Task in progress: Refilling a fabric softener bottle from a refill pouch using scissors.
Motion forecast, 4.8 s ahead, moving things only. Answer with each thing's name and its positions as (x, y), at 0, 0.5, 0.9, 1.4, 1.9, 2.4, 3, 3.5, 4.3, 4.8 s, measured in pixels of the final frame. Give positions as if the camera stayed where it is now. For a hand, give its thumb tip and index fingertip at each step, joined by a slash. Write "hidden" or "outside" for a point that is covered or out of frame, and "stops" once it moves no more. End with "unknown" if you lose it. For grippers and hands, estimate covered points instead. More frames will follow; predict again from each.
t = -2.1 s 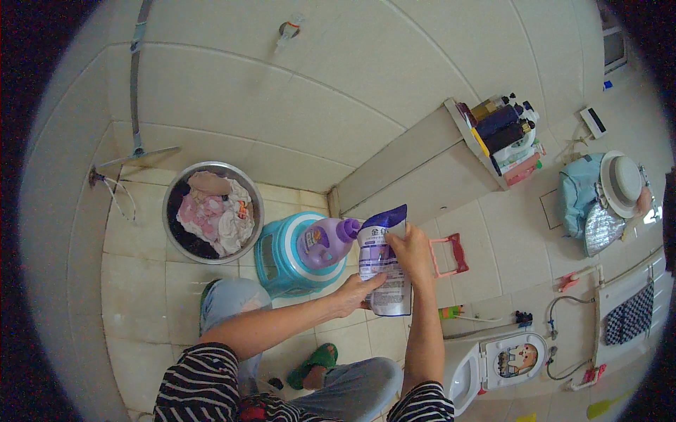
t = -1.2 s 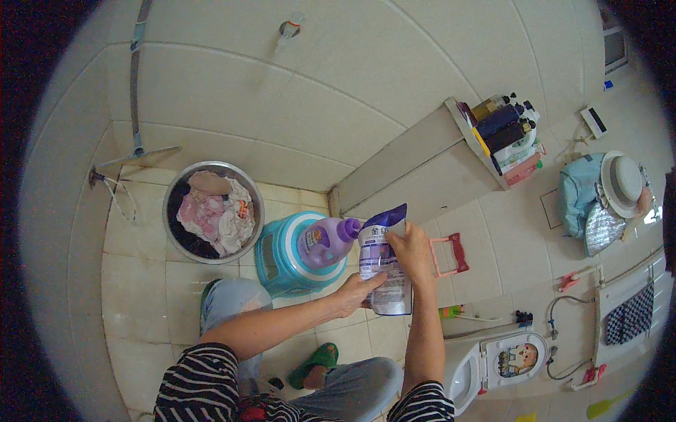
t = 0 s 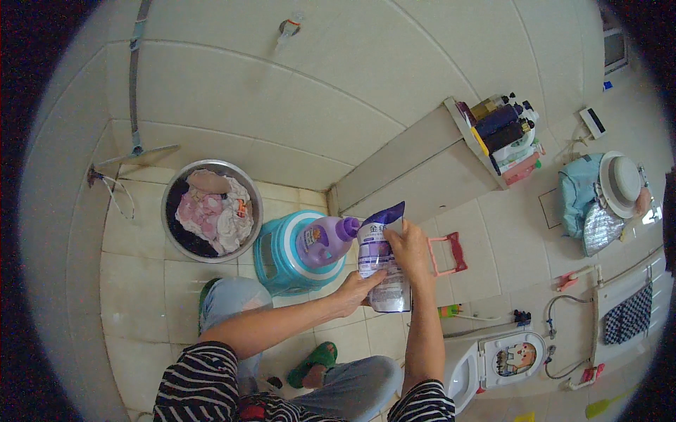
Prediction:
left hand: (383, 272)/(388, 273) (385, 272)/(389, 271) (386, 271)/(389, 270) (387, 273)/(391, 271) (389, 272)/(393, 272) (390, 272)/(395, 270) (391, 270)/(396, 271) (394, 269)/(399, 270) (397, 272)/(401, 270) (399, 277)/(401, 269)

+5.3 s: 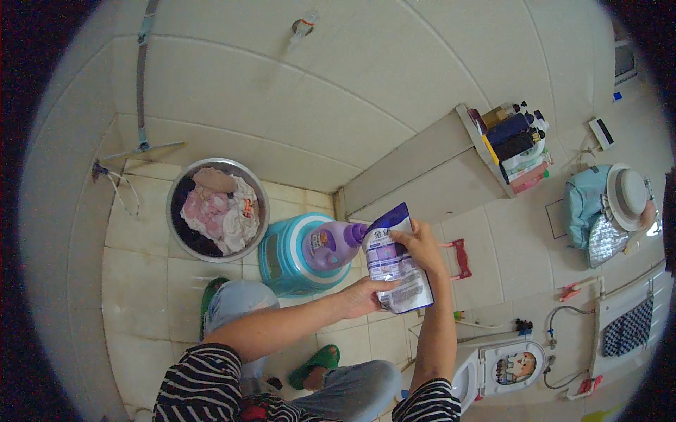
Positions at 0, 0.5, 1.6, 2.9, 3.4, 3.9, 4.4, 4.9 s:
left hand: (395, 282)/(403, 277) (398, 289)/(406, 277) (377, 250)/(395, 254) (379, 251)/(395, 256) stops

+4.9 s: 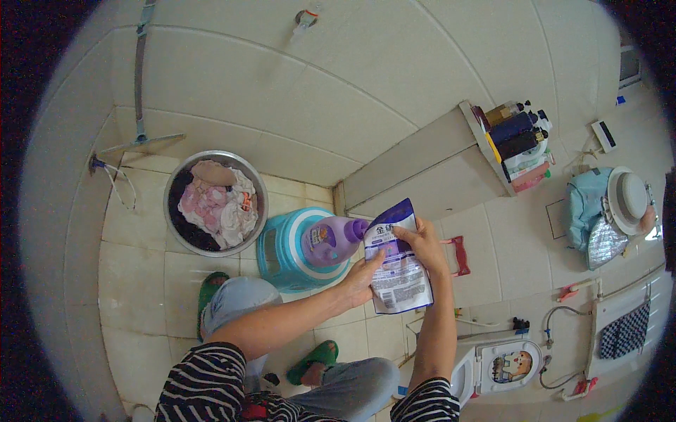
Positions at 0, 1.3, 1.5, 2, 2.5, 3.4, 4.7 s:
left hand: (382, 252)/(393, 253) (382, 253)/(392, 253) (382, 253)/(391, 253) (382, 253)/(391, 253) (382, 252)/(392, 252) (376, 249)/(391, 250) (368, 244)/(389, 247)
right hand: (396, 231)/(396, 229) (397, 230)/(396, 231) (396, 231)/(396, 230) (405, 230)/(402, 230) (451, 287)/(423, 273) (405, 295)/(422, 284) (407, 295)/(431, 283)

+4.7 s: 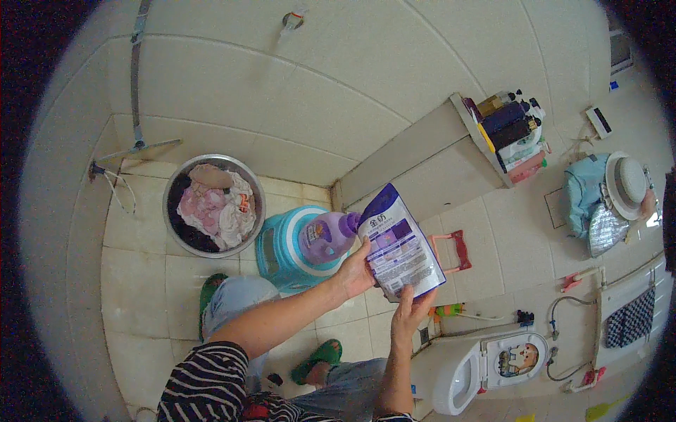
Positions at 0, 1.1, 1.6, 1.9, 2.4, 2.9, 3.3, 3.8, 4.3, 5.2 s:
right hand: (408, 287)/(431, 274) (415, 285)/(436, 271) (419, 284)/(435, 269) (420, 283)/(435, 270) (424, 281)/(438, 267) (426, 276)/(443, 261) (427, 273)/(441, 260) (428, 272)/(442, 258) (427, 270)/(442, 258) (428, 268)/(435, 261)

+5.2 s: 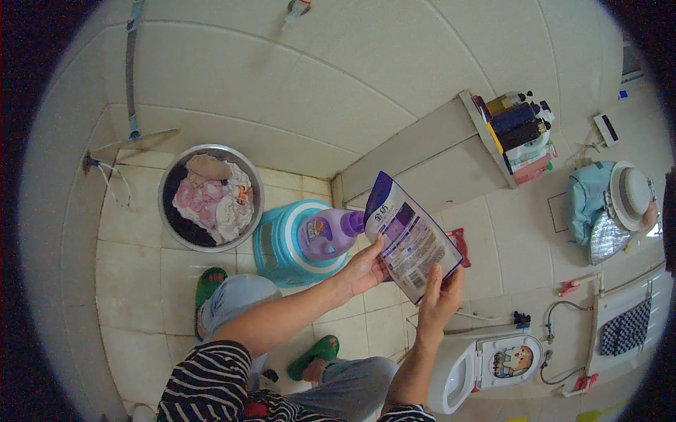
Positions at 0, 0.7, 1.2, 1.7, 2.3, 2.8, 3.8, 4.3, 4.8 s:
right hand: (438, 268)/(444, 261) (444, 265)/(446, 264) (445, 262)/(447, 259) (449, 259)/(450, 255) (449, 254)/(451, 253) (444, 253)/(450, 248) (439, 251)/(447, 244) (441, 249)/(443, 251) (439, 249)/(441, 251)

